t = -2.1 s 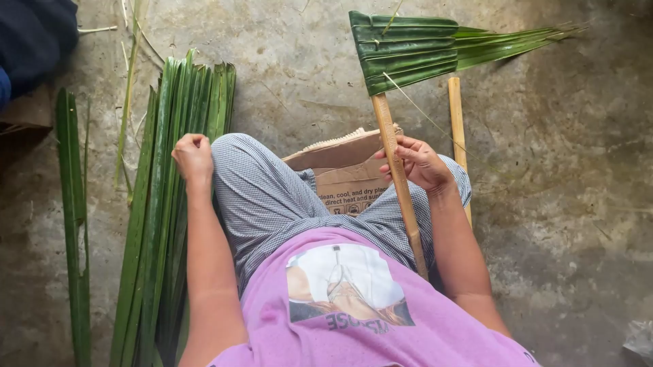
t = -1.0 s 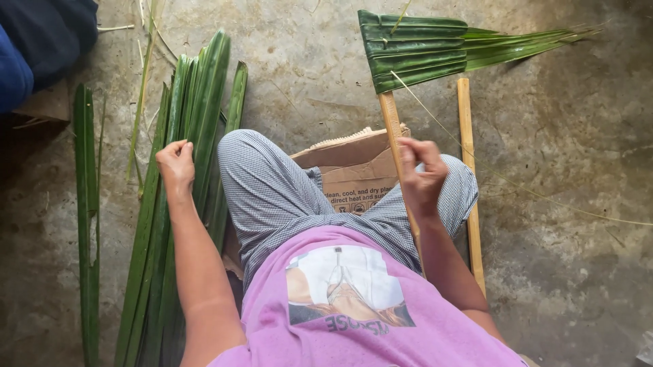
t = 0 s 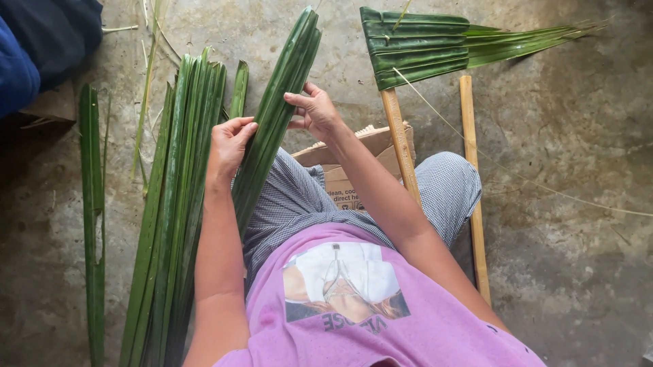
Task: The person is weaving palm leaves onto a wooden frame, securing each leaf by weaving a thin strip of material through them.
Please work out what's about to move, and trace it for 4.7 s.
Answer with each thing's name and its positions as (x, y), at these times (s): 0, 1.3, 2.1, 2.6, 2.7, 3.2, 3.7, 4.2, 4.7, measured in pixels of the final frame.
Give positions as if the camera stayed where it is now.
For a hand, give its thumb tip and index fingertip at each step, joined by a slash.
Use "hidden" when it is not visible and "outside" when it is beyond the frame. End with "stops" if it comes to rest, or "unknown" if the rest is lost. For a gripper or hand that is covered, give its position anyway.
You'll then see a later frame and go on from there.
wooden stick with woven leaf panel: (390, 98) (390, 98) (390, 98) (390, 98) (390, 98) (390, 98) (376, 103) stops
long green palm leaves: (257, 163) (248, 169) (230, 172) (301, 134) (302, 136) (302, 140) (292, 157) (291, 165) (290, 167)
left hand: (256, 126)/(256, 119) (241, 145)/(242, 135) (314, 130)/(327, 119) (387, 156)/(381, 107) (388, 151)/(387, 105) (383, 140)/(380, 112) (365, 150)/(358, 126) (368, 153)/(361, 129) (368, 153)/(364, 128)
right hand: (283, 96)/(289, 83) (290, 108)/(294, 110) (388, 128)/(385, 138) (462, 108)/(459, 112) (464, 102)/(461, 108) (457, 102)/(450, 110) (385, 124)/(383, 128) stops

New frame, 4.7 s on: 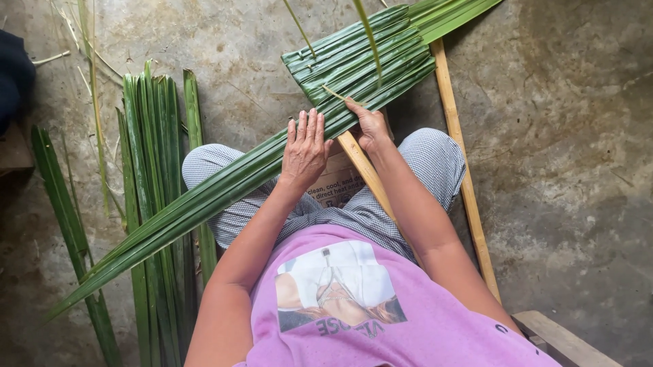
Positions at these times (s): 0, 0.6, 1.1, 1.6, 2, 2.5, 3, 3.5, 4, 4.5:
wooden stick with woven leaf panel: (326, 84) (324, 84) (325, 82) (325, 80) (327, 80) (332, 75) (327, 76) (316, 77) stops
long green palm leaves: (255, 168) (252, 167) (253, 166) (249, 168) (250, 164) (284, 136) (381, 87) (408, 72) (419, 70) (413, 78)
left hand: (331, 138)/(321, 113) (330, 135)/(313, 116) (299, 133)/(298, 138) (325, 113)/(312, 132) (338, 102)/(323, 122) (341, 93)/(341, 100) (331, 94)/(332, 95) (330, 98)/(330, 98) (329, 100)/(329, 99) (320, 92)/(327, 95)
right hand: (347, 98)/(351, 100) (348, 100)/(355, 105) (356, 98)/(364, 105) (354, 96)/(361, 98) (356, 92)/(362, 98) (356, 89)/(363, 95) (365, 85)/(335, 117) (424, 63)/(411, 65) (396, 67)/(399, 68) (391, 69)/(401, 76)

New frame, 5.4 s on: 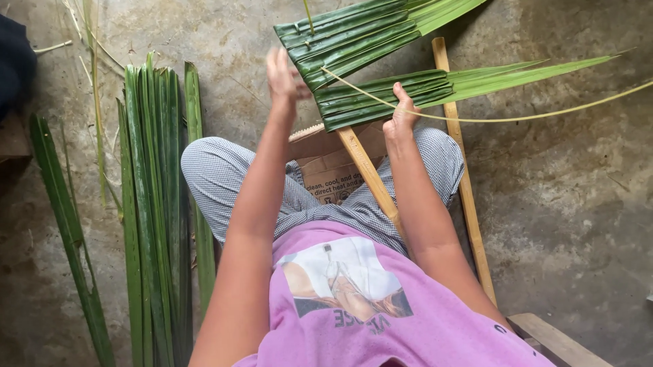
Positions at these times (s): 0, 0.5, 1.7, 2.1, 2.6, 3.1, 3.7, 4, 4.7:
long green palm leaves: (420, 90) (421, 82) (418, 70) (419, 67) (413, 62) (409, 59) (409, 65) (413, 62) (413, 61)
left hand: (281, 51)/(274, 46) (288, 30)/(288, 20) (289, 29)/(287, 16) (289, 30)/(286, 20) (288, 34)/(284, 24) (322, 84)/(327, 87) (318, 82)/(318, 78) (317, 76)/(319, 73) (322, 77)/(324, 80)
right hand: (398, 85)/(399, 85) (400, 79)/(401, 77) (399, 68)/(401, 67) (398, 64)/(399, 63) (393, 55)/(392, 57) (390, 51)/(389, 55) (388, 55)/(389, 59) stops

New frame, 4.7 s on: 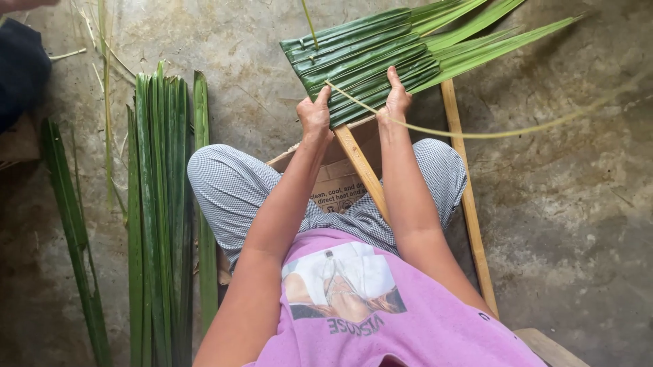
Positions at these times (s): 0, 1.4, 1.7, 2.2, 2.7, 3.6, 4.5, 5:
wooden stick with woven leaf panel: (323, 82) (325, 77) (325, 75) (325, 78) (322, 80) (326, 82) (328, 80) (333, 73)
thin weaving strip: (464, 136) (464, 136) (464, 136) (487, 122) (451, 136) (492, 231) (485, 240) (478, 239)
left hand: (327, 89)/(328, 91) (304, 76)/(295, 80) (309, 41)/(308, 39) (318, 33)/(314, 34) (306, 19)/(304, 21) (325, 73)/(323, 75) (333, 80)/(330, 81) (336, 75)/(335, 74)
right hand: (394, 68)/(394, 75) (351, 77)/(353, 82) (351, 83)/(348, 83) (349, 85)/(347, 83) (347, 88)/(344, 89) (349, 87)/(347, 89) (350, 86)/(346, 87) (354, 83)/(352, 80)

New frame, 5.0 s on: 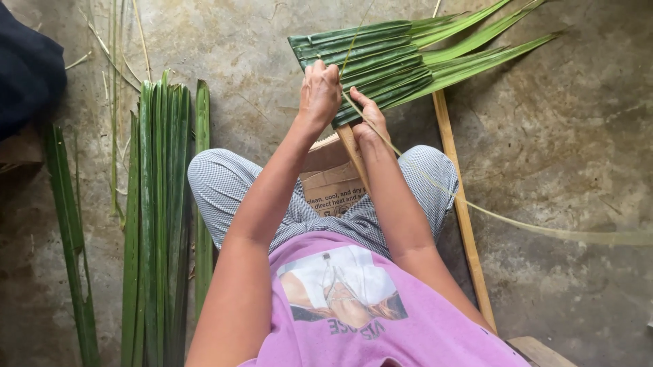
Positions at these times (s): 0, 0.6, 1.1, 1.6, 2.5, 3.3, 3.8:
wooden stick with woven leaf panel: (333, 82) (331, 71) (332, 68) (330, 71) (323, 75) (321, 76) (322, 87)
thin weaving strip: (464, 201) (449, 204) (468, 180) (465, 185) (467, 196) stops
left hand: (336, 82)/(334, 81) (331, 93)/(337, 88) (322, 136)/(317, 109) (326, 107)/(329, 103) (326, 117)/(331, 105) (325, 114)/(333, 111) (336, 109)/(333, 105)
right hand: (353, 91)/(351, 89) (357, 74)/(357, 80) (357, 72)/(359, 77) (354, 73)/(355, 79) (347, 75)/(348, 83) (345, 77)/(350, 84) (339, 89)/(349, 98)

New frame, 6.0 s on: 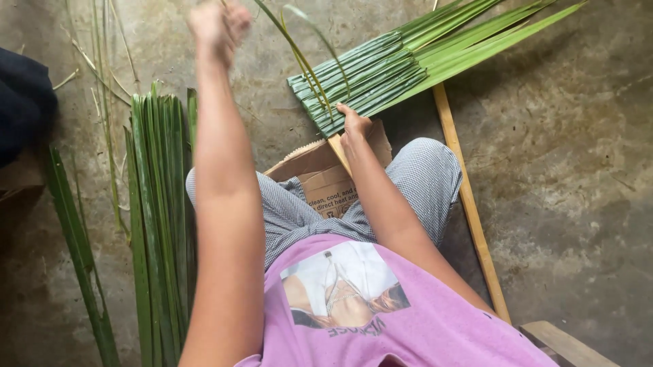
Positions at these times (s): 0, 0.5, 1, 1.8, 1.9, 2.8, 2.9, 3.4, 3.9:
thin weaving strip: (298, 56) (293, 58) (301, 48) (307, 52) (310, 51) (314, 72) (342, 65) (363, 66) (396, 119)
left hand: (224, 6)/outside (313, 79)/(313, 75) (318, 82)/(320, 82) (327, 130)/(328, 116) (333, 129)/(331, 120) (309, 79)/(341, 71) (312, 102)/(325, 85) (338, 127)/(340, 121) (379, 162)/(382, 162)

